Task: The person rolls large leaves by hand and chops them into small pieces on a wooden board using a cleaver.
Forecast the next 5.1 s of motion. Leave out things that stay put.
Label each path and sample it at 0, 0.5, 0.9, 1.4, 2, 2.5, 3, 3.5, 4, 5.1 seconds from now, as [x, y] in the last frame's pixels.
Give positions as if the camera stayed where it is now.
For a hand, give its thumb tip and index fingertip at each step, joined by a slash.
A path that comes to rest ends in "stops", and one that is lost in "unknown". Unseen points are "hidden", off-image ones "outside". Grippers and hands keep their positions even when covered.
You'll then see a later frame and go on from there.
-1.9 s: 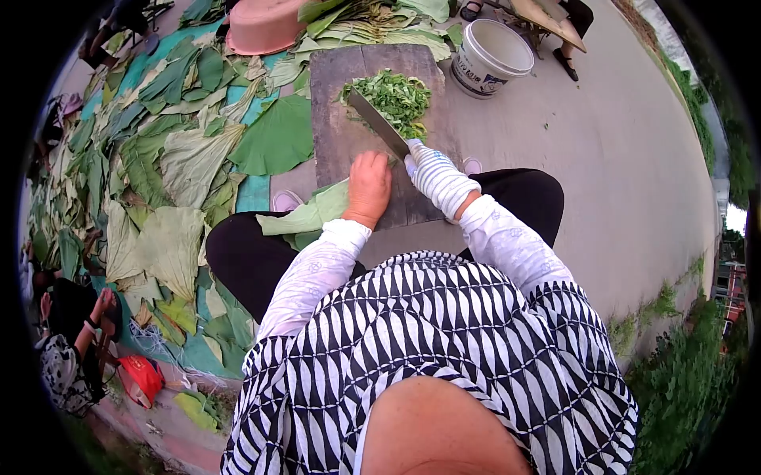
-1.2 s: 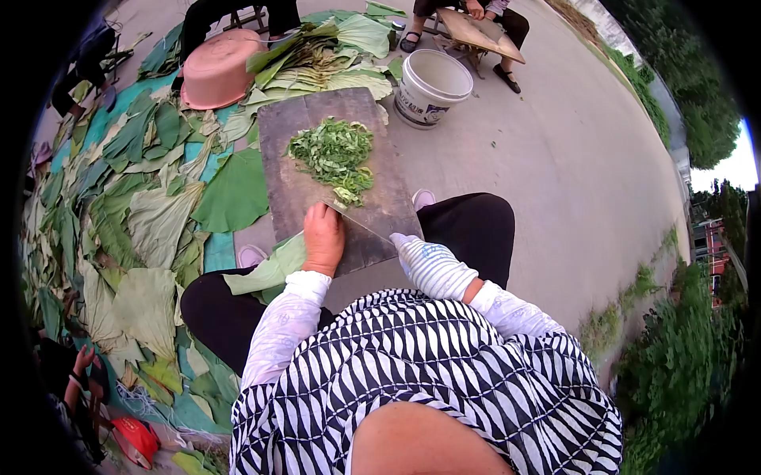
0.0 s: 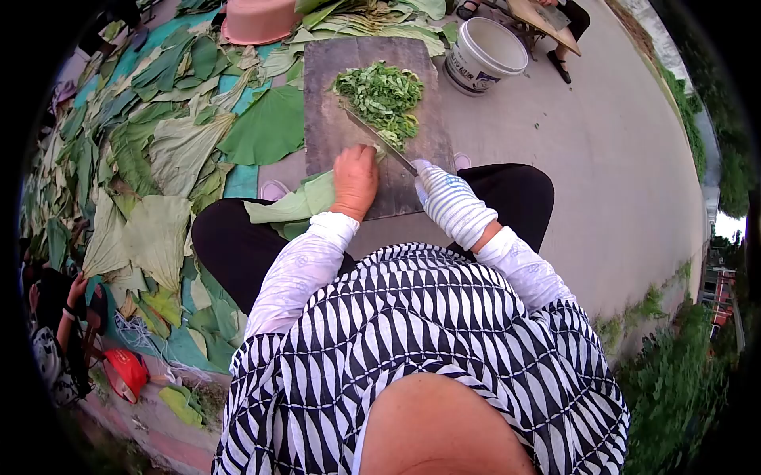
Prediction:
steel cleaver: [379, 140] [398, 170] [357, 132] [398, 172] [371, 148] [374, 140] [368, 112] [381, 120] [375, 118] [386, 151]
left hand: [371, 158]/[373, 147] [373, 160]/[373, 152] [373, 161]/[373, 153] [369, 159]/[370, 150] [372, 161]/[370, 153] [377, 167]/[372, 154] [377, 174]/[377, 156] [380, 160]/[378, 151] [375, 143]/[375, 139] [378, 158]/[383, 146]
right hand: [419, 178]/[416, 164] [436, 203]/[431, 187] [397, 163]/[394, 150] [430, 202]/[426, 185] [412, 181]/[409, 172] [423, 158]/[417, 148] [409, 138]/[405, 129] [418, 144]/[412, 138] [409, 143]/[405, 139] [437, 187]/[426, 164]

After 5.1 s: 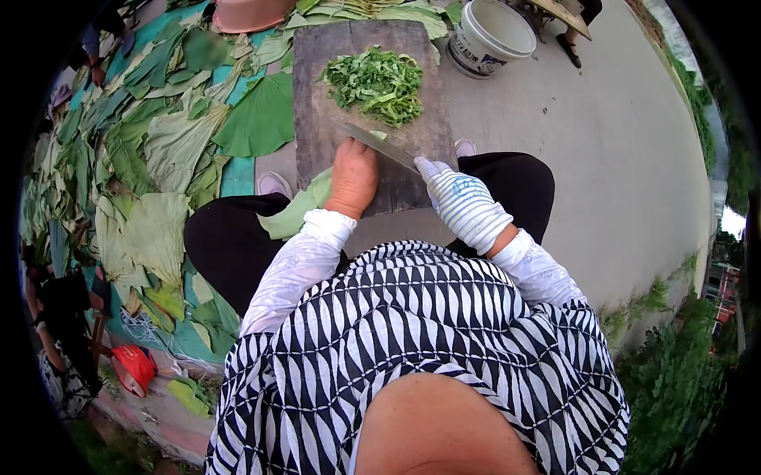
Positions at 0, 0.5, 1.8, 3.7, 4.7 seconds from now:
steel cleaver: [379, 146] [389, 149] [382, 128] hidden hidden
rolled large green leaf: [309, 199] [309, 201] [314, 197] [336, 193] [336, 193]
right hand: [435, 185]/[423, 160] [442, 179]/[431, 162] [417, 157]/[413, 144] unknown

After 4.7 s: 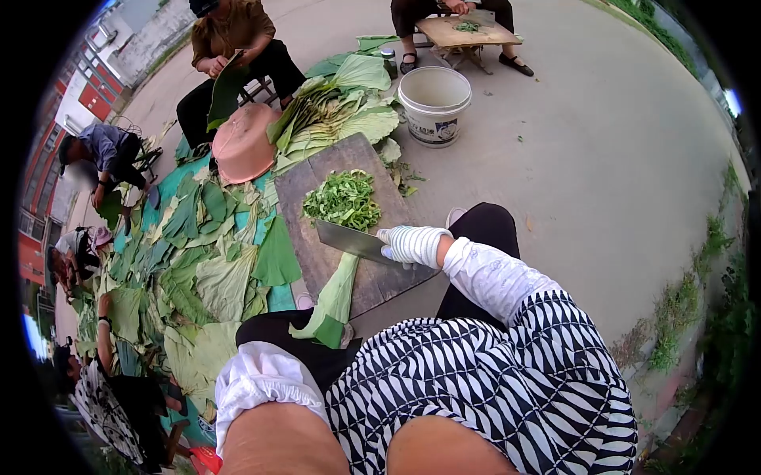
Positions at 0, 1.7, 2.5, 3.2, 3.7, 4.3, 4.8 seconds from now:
steel cleaver: hidden [350, 240] [354, 242] [353, 242] [354, 247] [367, 260] [335, 250]

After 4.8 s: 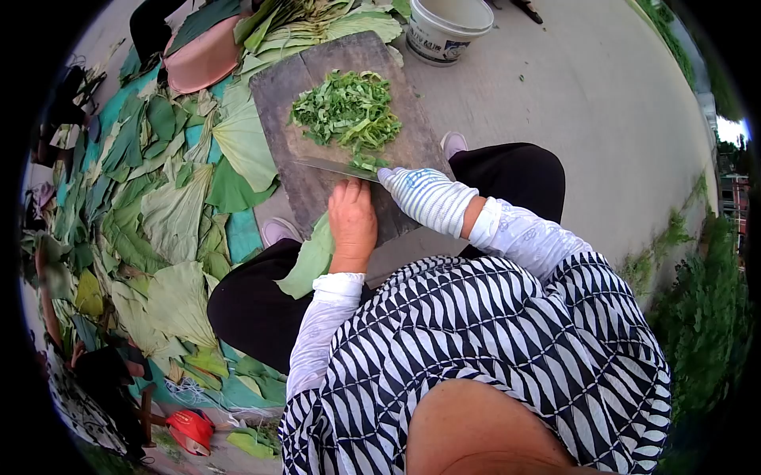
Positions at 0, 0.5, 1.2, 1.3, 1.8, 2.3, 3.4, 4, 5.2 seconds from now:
steel cleaver: [338, 169] [355, 176] [362, 178] [346, 173] [327, 160] [372, 193] [342, 151] [333, 125] [383, 181]
rolled large green leaf: [320, 245] [318, 250] [311, 252] [310, 255] [314, 259] [318, 255] [317, 253] [321, 247] [323, 245]
pile of chopped leaf strips: [347, 112] [347, 112] [347, 112] [347, 112] [347, 112] [347, 112] [346, 111] [340, 96] [342, 104]
right hand: [396, 182]/[386, 171] [417, 197]/[407, 182] [416, 194]/[408, 186] [406, 191]/[400, 184] [378, 176]/[375, 167] [440, 217]/[422, 196] [408, 169]/[400, 155] [392, 129]/[383, 119] [445, 203]/[437, 192]

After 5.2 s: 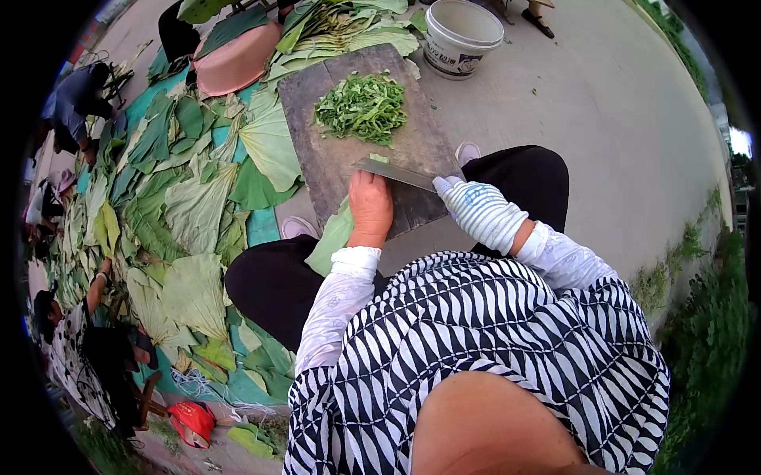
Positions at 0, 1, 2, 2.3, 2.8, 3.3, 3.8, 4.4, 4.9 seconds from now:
steel cleaver: [395, 173] [366, 139] [350, 153] [336, 151] [366, 159] [382, 174] [332, 155] [389, 184] [376, 176]
right hand: [452, 194]/[445, 184] [412, 165]/[409, 154] [406, 171]/[399, 161] [386, 159]/[384, 158] [421, 186]/[416, 173] [439, 191]/[429, 176] [383, 164]/[378, 159] [448, 207]/[440, 197] [432, 191]/[422, 181]

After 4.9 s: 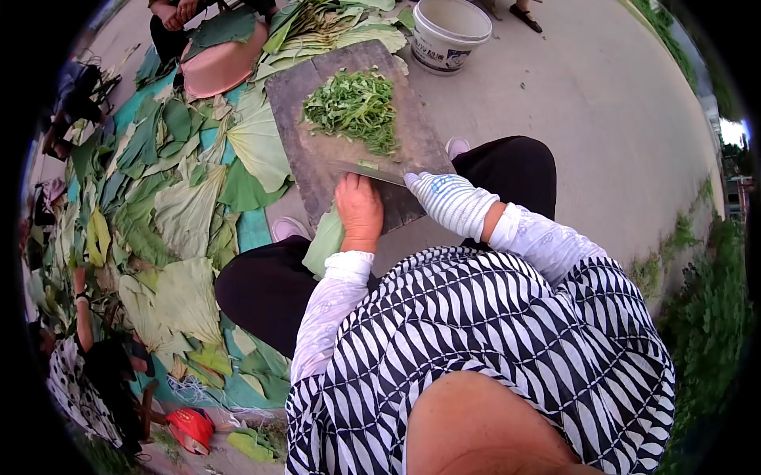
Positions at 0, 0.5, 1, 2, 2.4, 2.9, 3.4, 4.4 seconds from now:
steel cleaver: [367, 172] [327, 159] [347, 134] [346, 141] [345, 148] [343, 143] [340, 145] [344, 152]
rolled large green leaf: [329, 235] [330, 232] [328, 233] [333, 216] [332, 218] [327, 222] stops
left hand: [373, 182]/[367, 169] [373, 185]/[368, 171] [370, 180]/[367, 167] [378, 174]/[375, 170] [368, 171]/[367, 170] [369, 170]/[366, 164] [370, 169]/[366, 165] [371, 164]/[367, 147]
right hand: [424, 186]/[414, 176] [381, 165]/[376, 162] [392, 148]/[391, 137] [390, 155]/[382, 142] [389, 168]/[378, 149] [394, 164]/[378, 145] [391, 162]/[374, 147] [403, 172]/[388, 156]

